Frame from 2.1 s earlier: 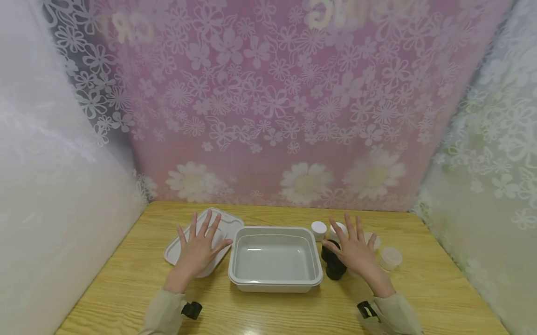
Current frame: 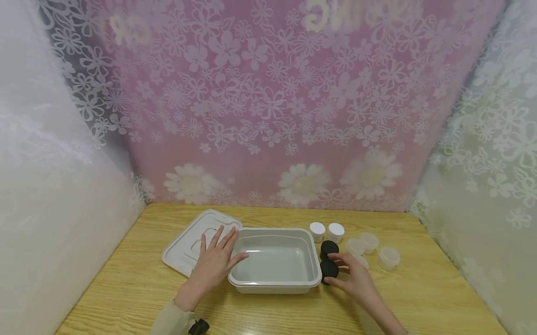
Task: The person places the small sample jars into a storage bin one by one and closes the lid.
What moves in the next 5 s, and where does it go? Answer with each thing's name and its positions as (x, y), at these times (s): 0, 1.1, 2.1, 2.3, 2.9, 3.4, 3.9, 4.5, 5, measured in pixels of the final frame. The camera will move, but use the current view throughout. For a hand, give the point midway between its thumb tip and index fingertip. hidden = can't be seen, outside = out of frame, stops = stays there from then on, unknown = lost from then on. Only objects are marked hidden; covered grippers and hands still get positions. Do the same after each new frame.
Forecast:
black sample jar: (330, 271) (336, 256) (306, 234) (294, 235) (259, 254) (250, 265) (247, 269) stops
right hand: (331, 265) (341, 254) (312, 231) (299, 232) (264, 252) (256, 264) (253, 267) (255, 262) (266, 244)

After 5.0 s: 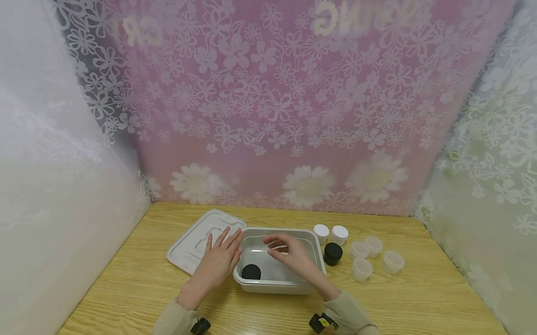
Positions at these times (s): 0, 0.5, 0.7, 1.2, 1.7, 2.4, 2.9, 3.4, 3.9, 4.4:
translucent sample jar: (362, 270) (362, 270) (362, 270) (362, 270) (362, 270) (362, 268) (364, 259) (355, 246) (329, 238) (298, 240)
right hand: (271, 245) (300, 233) (317, 230) (353, 235) (368, 247) (365, 264) (367, 256) (358, 243) (333, 236) (303, 238)

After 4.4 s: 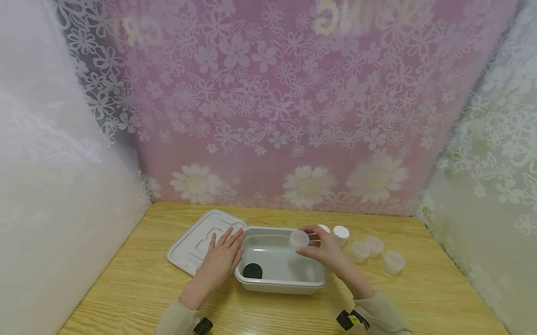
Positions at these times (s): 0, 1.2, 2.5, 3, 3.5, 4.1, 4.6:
translucent sample jar: (299, 240) (274, 270) stops
right hand: (304, 239) (279, 268) (309, 236) (341, 234) (387, 235) (399, 250) (399, 255)

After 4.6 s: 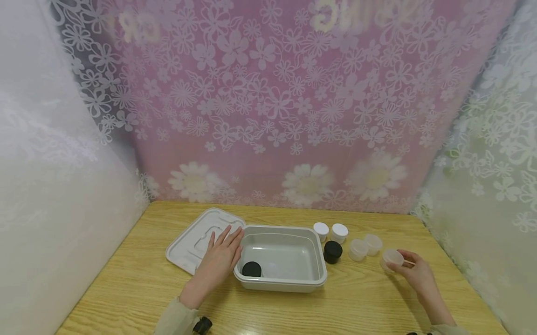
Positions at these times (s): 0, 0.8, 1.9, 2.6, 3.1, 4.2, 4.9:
translucent sample jar: (392, 260) (373, 245) (321, 238) (294, 256) (290, 268) stops
right hand: (397, 253) (378, 242) (325, 236) (299, 255) (296, 267) (298, 252) (336, 222)

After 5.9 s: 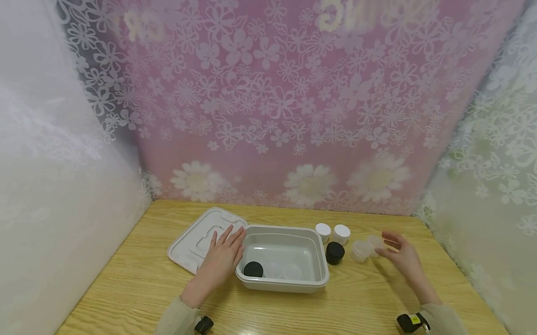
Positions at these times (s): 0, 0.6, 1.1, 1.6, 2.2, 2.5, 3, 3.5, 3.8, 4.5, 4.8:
translucent sample jar: (375, 246) (376, 244) (377, 233) (363, 224) (332, 229) (320, 236) (312, 256) (309, 266) (308, 269) stops
right hand: (382, 240) (382, 239) (381, 230) (368, 222) (339, 227) (326, 234) (318, 252) (316, 262) (317, 263) (312, 266) (308, 265)

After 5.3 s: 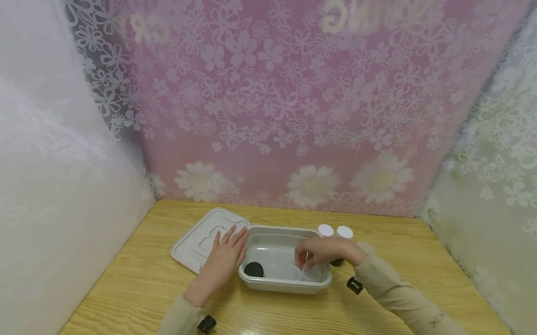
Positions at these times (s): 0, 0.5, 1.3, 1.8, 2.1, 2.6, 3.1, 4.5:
translucent sample jar: (365, 248) (365, 248) (365, 248) (365, 248) (365, 253) (365, 252) (362, 238) (275, 235)
right hand: (307, 265) (312, 243) (361, 227) (369, 236) (369, 242) (367, 248) (365, 236) (280, 233)

